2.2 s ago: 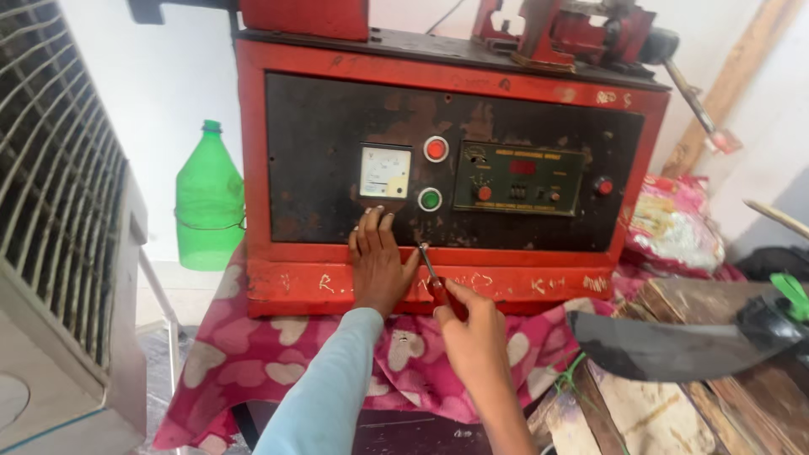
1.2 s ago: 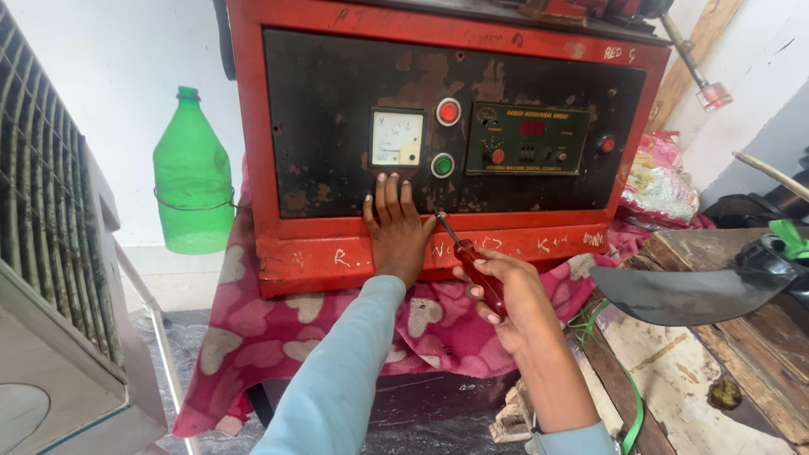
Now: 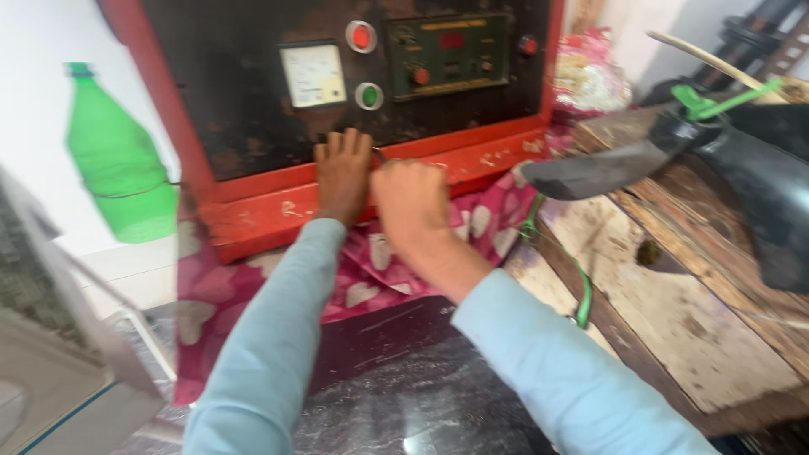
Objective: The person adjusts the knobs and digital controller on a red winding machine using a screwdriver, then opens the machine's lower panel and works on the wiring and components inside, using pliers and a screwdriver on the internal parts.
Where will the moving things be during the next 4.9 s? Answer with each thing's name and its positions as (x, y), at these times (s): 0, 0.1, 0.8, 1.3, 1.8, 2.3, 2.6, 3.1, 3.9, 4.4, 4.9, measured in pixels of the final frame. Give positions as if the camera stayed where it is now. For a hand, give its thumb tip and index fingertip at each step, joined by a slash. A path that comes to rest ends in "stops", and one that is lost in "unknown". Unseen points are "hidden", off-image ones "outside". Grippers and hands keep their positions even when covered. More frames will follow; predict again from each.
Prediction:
red-handled screwdriver: (383, 161) (384, 155) (401, 160) (395, 165) (410, 159) (401, 155) (406, 166) (418, 166) (417, 168) (416, 173) (412, 174)
left hand: (375, 150)/(373, 130) (374, 152)/(378, 127) (382, 156)/(383, 113) (383, 163)/(379, 109) (384, 165)/(383, 120) stops
right hand: (398, 188)/(395, 181) (399, 188)/(406, 162) (410, 172)/(418, 156) (403, 187)/(402, 176) (411, 170)/(427, 154) (398, 166)/(422, 147) (422, 194)/(395, 172) (424, 178)/(435, 162) (427, 179)/(438, 167) (422, 188)/(433, 178) (427, 204)/(420, 190)

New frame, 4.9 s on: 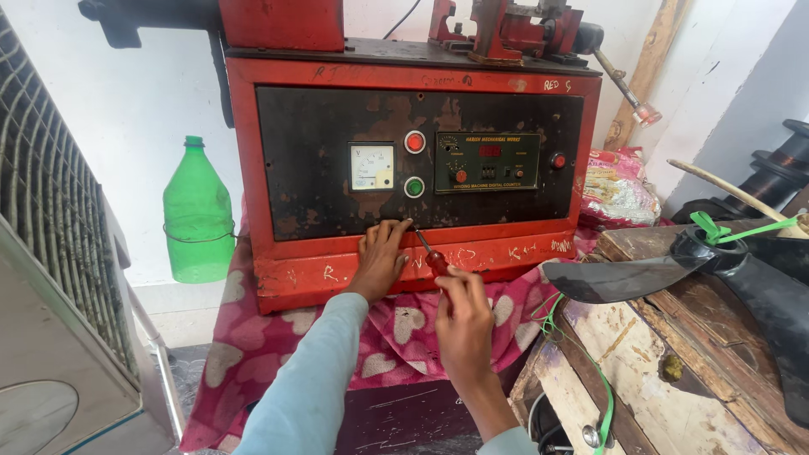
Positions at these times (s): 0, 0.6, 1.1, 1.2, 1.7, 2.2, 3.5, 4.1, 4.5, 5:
red-handled screwdriver: (436, 260) (444, 261) (468, 224) (459, 223) (440, 196) (431, 196) (434, 205) stops
left hand: (412, 252)/(416, 211) (410, 248)/(415, 213) (415, 225)/(424, 216) (414, 227)/(424, 216) (429, 226)/(416, 216) (423, 231)/(414, 226) (414, 237)/(407, 232) (418, 234)/(406, 235) (420, 235)/(408, 235) (413, 237)/(412, 232)
right hand: (447, 289)/(442, 276) (451, 280)/(464, 271) (475, 240)/(490, 242) (462, 244)/(478, 254) (437, 221)/(465, 194) (429, 211)/(446, 182) (431, 219)/(448, 194) stops

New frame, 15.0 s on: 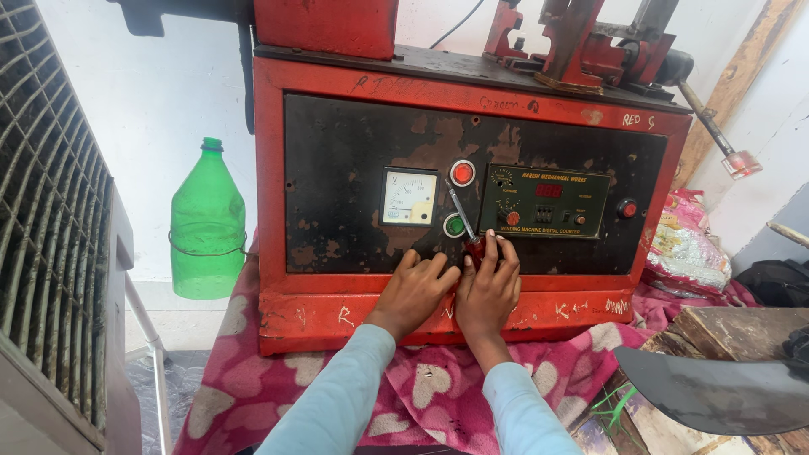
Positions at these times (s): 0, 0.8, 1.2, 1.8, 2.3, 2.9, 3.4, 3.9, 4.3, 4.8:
red-handled screwdriver: (474, 243) (475, 241) (474, 241) (479, 230) outside hidden hidden hidden hidden hidden
left hand: (443, 282)/(449, 277) (444, 280)/(450, 273) (459, 287)/(442, 281) (444, 251)/(435, 248) (722, 253)/(707, 253) outside (769, 206)/(742, 196) (418, 211)/(406, 163) (444, 208)/(424, 165) (423, 231)/(413, 161)
right hand: (469, 257)/(491, 232) (470, 256)/(493, 231) (469, 258)/(491, 232) (453, 253)/(470, 241) (773, 271)/(764, 260) outside outside (433, 217)/(463, 190) (458, 184)/(471, 157) (455, 186)/(466, 154)

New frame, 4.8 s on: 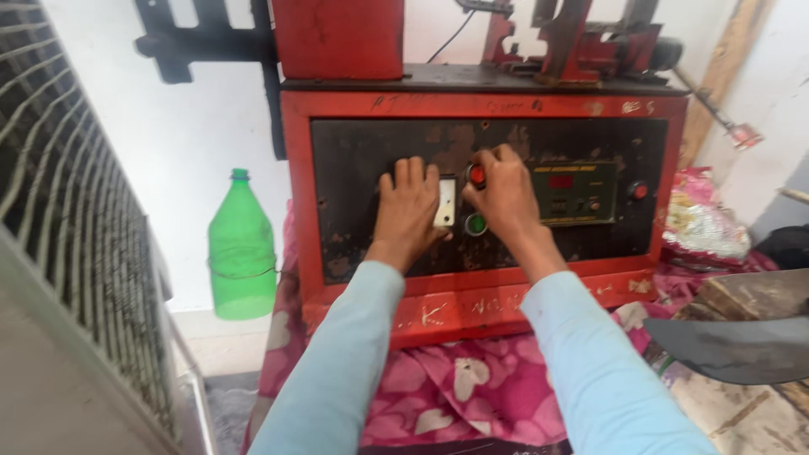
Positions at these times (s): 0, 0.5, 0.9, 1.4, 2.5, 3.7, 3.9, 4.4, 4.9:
left hand: (444, 235)/(428, 171) (443, 228)/(427, 172) (442, 228)/(424, 170) (420, 165)/(385, 114) (360, 151)/(301, 152) (486, 236)/(479, 157) (484, 197)/(487, 155) (510, 223)/(517, 149) (497, 229)/(509, 160)
right hand: (470, 190)/(477, 158) (465, 182)/(473, 152) (465, 184)/(472, 150) (466, 135)/(472, 115) (411, 246)/(433, 167) (517, 241)/(522, 149) (520, 238)/(529, 155) (521, 232)/(528, 156) (517, 227)/(523, 153)

